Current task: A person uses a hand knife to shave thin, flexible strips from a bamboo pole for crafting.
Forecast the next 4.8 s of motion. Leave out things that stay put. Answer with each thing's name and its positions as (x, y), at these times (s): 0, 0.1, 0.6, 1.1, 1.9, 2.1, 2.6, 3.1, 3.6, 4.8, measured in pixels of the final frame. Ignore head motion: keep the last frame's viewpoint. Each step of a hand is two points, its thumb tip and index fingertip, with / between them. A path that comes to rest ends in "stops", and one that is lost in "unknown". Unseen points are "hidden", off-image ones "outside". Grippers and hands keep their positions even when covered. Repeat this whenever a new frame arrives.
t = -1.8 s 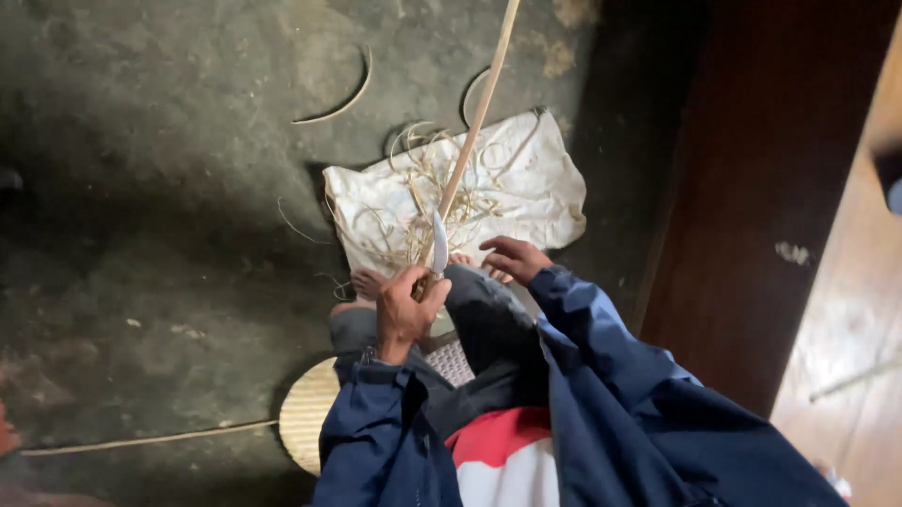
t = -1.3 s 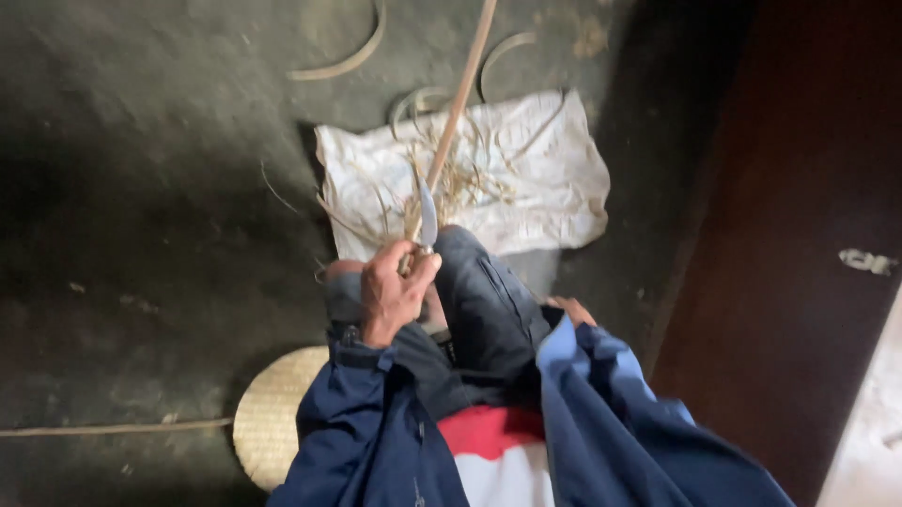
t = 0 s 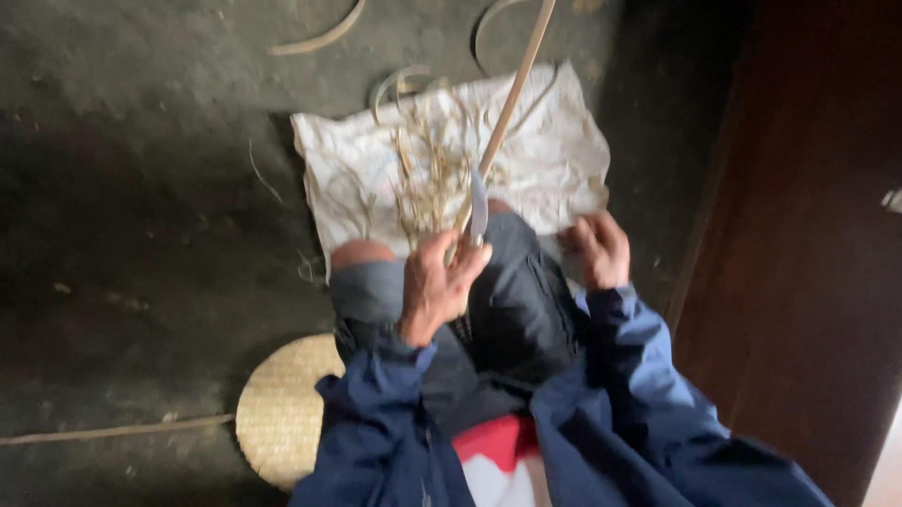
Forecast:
knife with wooden handle: (476, 232) (486, 225) (524, 212) (574, 223) (563, 238) (566, 237) (574, 234) (566, 227) (564, 223) (571, 218)
long bamboo strip: (509, 106) (515, 116) (556, 119) (563, 140) (566, 141) (563, 142) (562, 150) (547, 174) (534, 194) (504, 236)
left hand: (493, 251)/(472, 248) (500, 241)/(479, 239) (525, 221)/(521, 222) (524, 224)/(509, 207) (544, 219)/(516, 209) (541, 218)/(515, 210) (541, 215)/(511, 223) (523, 244)/(496, 261) (488, 289)/(474, 310) (434, 389)/(420, 420)
right hand: (570, 223)/(568, 225) (547, 210)/(545, 183) (522, 193)/(521, 174) (561, 208)/(541, 195) (541, 216)/(535, 189) (543, 215)/(536, 192) (551, 209)/(542, 196) (549, 203)/(537, 193) (549, 200)/(532, 184) (556, 196)/(542, 185)

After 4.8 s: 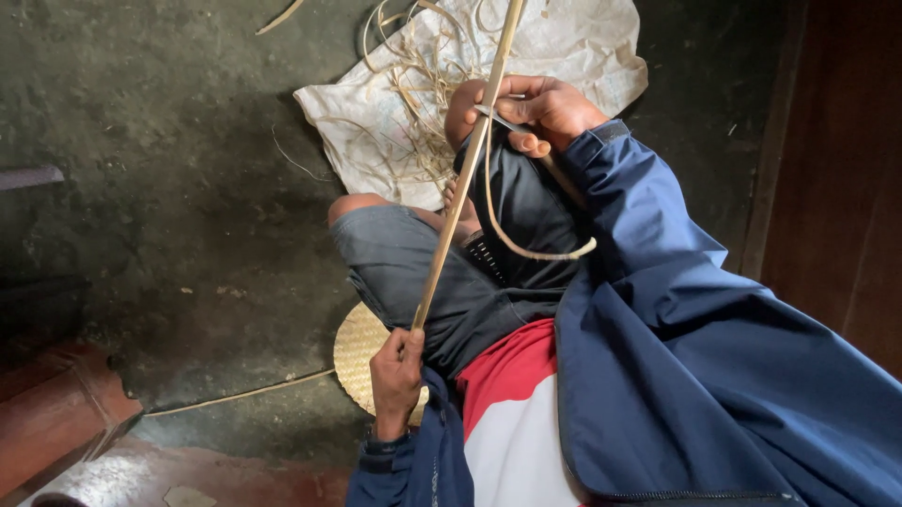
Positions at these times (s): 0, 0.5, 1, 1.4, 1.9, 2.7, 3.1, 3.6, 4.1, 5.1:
knife with wooden handle: (523, 132) (521, 132) (528, 140) (520, 145) (518, 139) (524, 127) (544, 87) (537, 115) (526, 150) (527, 148)
long bamboo strip: (468, 169) (462, 173) (494, 83) (484, 96) (480, 107) (475, 136) (454, 182) (461, 175) (490, 104) (492, 101)
left hand: (418, 332)/(413, 362) (406, 353)/(397, 382) (500, 131)/(472, 126) (494, 135)/(469, 137) (496, 128)/(471, 142) (460, 162)/(454, 141) (378, 340)/(378, 334) (448, 221)/(444, 218) (501, 139)/(490, 112) (497, 135)/(474, 147)
right hand: (500, 112)/(482, 103) (492, 106)/(475, 114) (492, 110)/(488, 109) (488, 125)/(483, 112) (487, 115)/(484, 117) (495, 95)/(486, 90) (525, 50)/(520, 43) (508, 84)/(502, 75) (498, 128)/(476, 100) (495, 135)/(479, 111)

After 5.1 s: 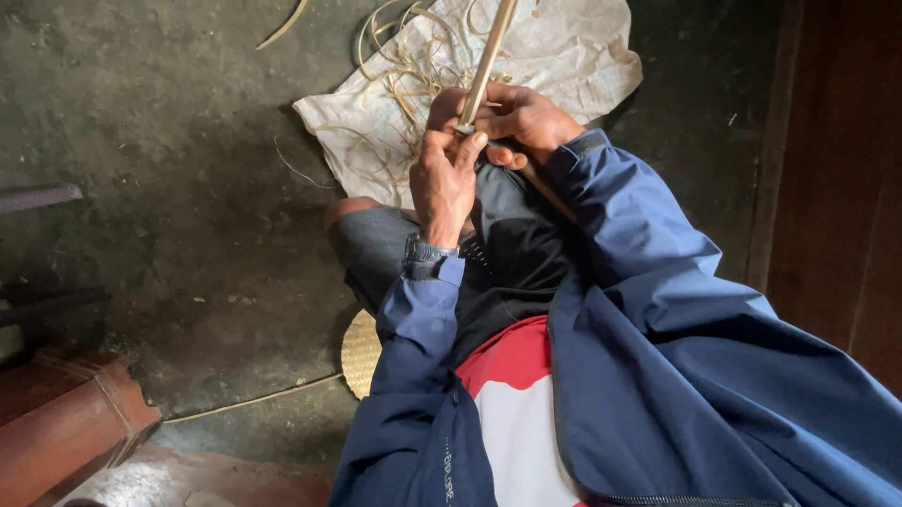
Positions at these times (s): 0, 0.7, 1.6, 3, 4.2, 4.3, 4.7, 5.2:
long bamboo strip: (474, 101) (468, 124) (461, 160) (453, 163) (456, 110) (457, 111) (462, 112) (456, 137)
left hand: (480, 135)/(459, 148) (452, 208)/(438, 214) (427, 298)/(424, 309) (421, 310)/(429, 316) (472, 151)/(465, 169) (471, 150)/(469, 162) (475, 143)/(462, 146) (471, 145)/(452, 173)
right hand: (477, 134)/(461, 112) (478, 121)/(464, 114) (487, 116)/(473, 108) (481, 110)/(475, 113) (465, 145)/(445, 109) (462, 144)/(445, 111) (469, 138)/(456, 119) (469, 129)/(467, 118)

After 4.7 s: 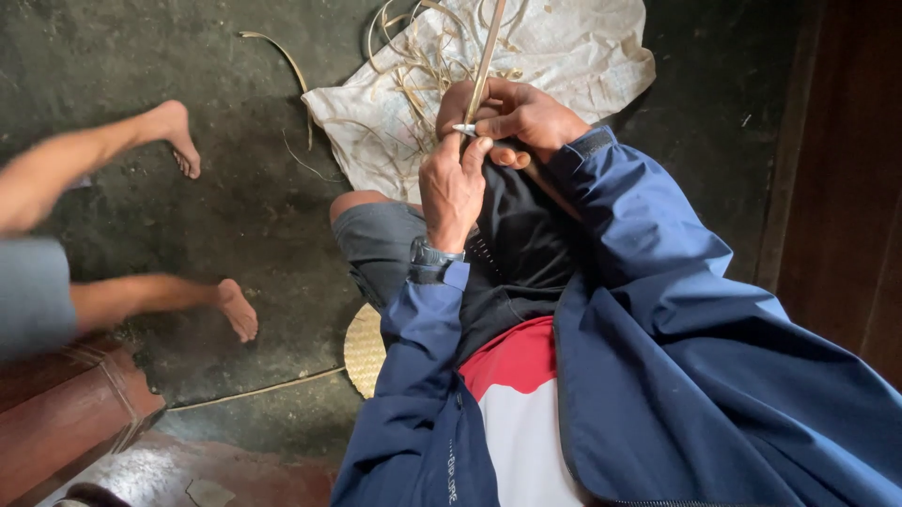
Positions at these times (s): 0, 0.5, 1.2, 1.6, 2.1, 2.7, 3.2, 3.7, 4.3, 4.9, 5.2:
knife with wooden handle: (509, 145) (510, 141) (510, 142) (513, 141) (515, 140) (517, 137) (516, 136) (507, 140) (505, 141) (515, 124) (547, 80)
long bamboo strip: (472, 107) (466, 132) (451, 181) (435, 229) (429, 253) (433, 260) (430, 267) (437, 205) (461, 149) (461, 158) (423, 241)
left hand: (485, 139)/(471, 142) (481, 140)/(460, 169) (457, 191)/(446, 217) (442, 239)/(432, 260) (426, 284)/(417, 304) (408, 339)/(403, 352) (398, 364)/(391, 378) (453, 204)/(443, 222) (485, 133)/(472, 127) (484, 145)/(469, 161) (422, 263)/(412, 291)
right hand: (479, 134)/(466, 113) (479, 124)/(478, 113) (486, 124)/(481, 114) (487, 121)/(484, 109) (490, 119)/(481, 106) (488, 115)/(485, 109) (488, 116)/(483, 109) (480, 120)/(478, 109) (479, 129)/(472, 118) (484, 95)/(486, 96) (524, 28)/(515, 42)

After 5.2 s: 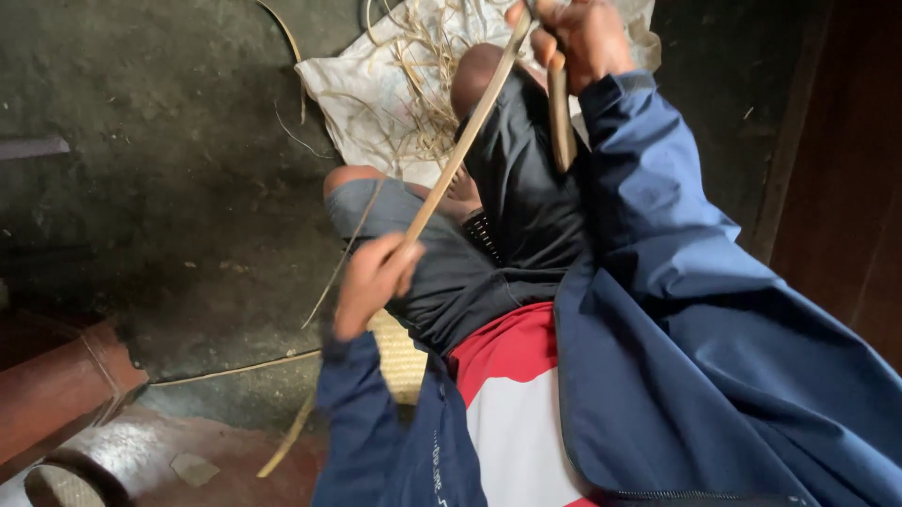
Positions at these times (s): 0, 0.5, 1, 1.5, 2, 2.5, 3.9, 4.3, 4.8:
knife with wooden handle: (555, 59) (535, 63) (523, 96) (505, 114) (506, 111) (506, 110) (502, 111) (511, 107) (512, 107)
long bamboo strip: (420, 223) (403, 239) (454, 116) (462, 91) (456, 106) (426, 186) (422, 223) (421, 237) (418, 249)
left hand: (418, 246)/(407, 274) (396, 268)/(398, 287) (467, 124)/(451, 149) (475, 102)/(468, 93) (480, 102)/(463, 96) (471, 103)/(457, 138) (425, 234)/(418, 254) (412, 277)/(402, 300) (399, 317)/(391, 336)
right hand: (534, 2)/(524, 17) (492, 43)/(490, 34) (495, 75)/(471, 50) (477, 97)/(457, 77) (478, 94)/(456, 85) (477, 93)/(457, 84) (475, 90)/(458, 89) (487, 86)/(475, 80) (488, 89)/(478, 85)

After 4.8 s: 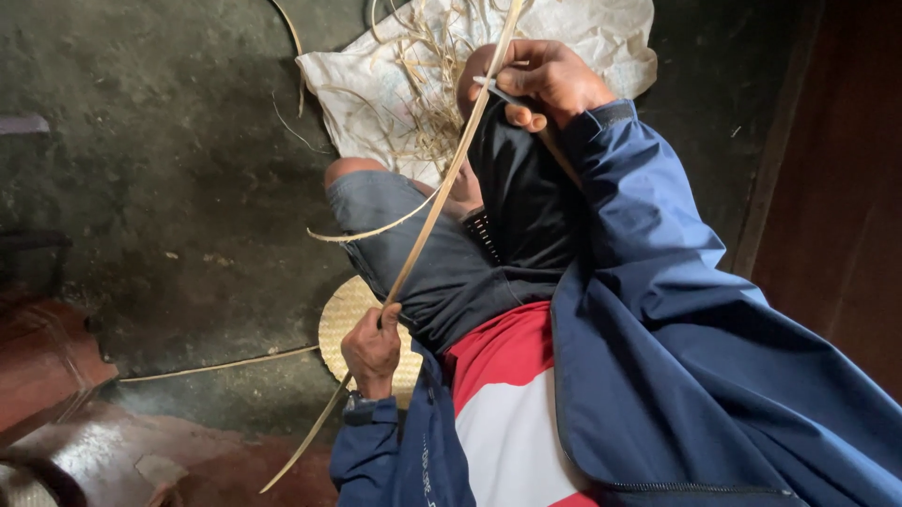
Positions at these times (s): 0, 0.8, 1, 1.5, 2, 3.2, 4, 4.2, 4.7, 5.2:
knife with wooden handle: (524, 106) (516, 107) (517, 113) (522, 106) (539, 80) (526, 98) stops
long bamboo strip: (419, 245) (430, 189) (472, 111) (474, 105) (472, 124) (477, 80) (478, 101) (472, 117) (453, 163) (436, 201)
left hand: (397, 312)/(387, 332) (444, 200)/(431, 216) (495, 112)/(498, 121) (500, 97)/(491, 94) (479, 130)/(481, 151) (470, 107)/(481, 108) (480, 108)/(483, 120) (471, 127)/(475, 131) (455, 170)/(456, 174) (434, 212)/(434, 214)
right hand: (501, 87)/(492, 81) (489, 86)/(475, 80) (489, 93)/(471, 85) (489, 87)/(483, 82) (510, 46)/(505, 45) (505, 76)/(484, 57) (501, 64)/(489, 56) (502, 72)/(492, 64) (505, 70)/(501, 61) (503, 65)/(489, 58)

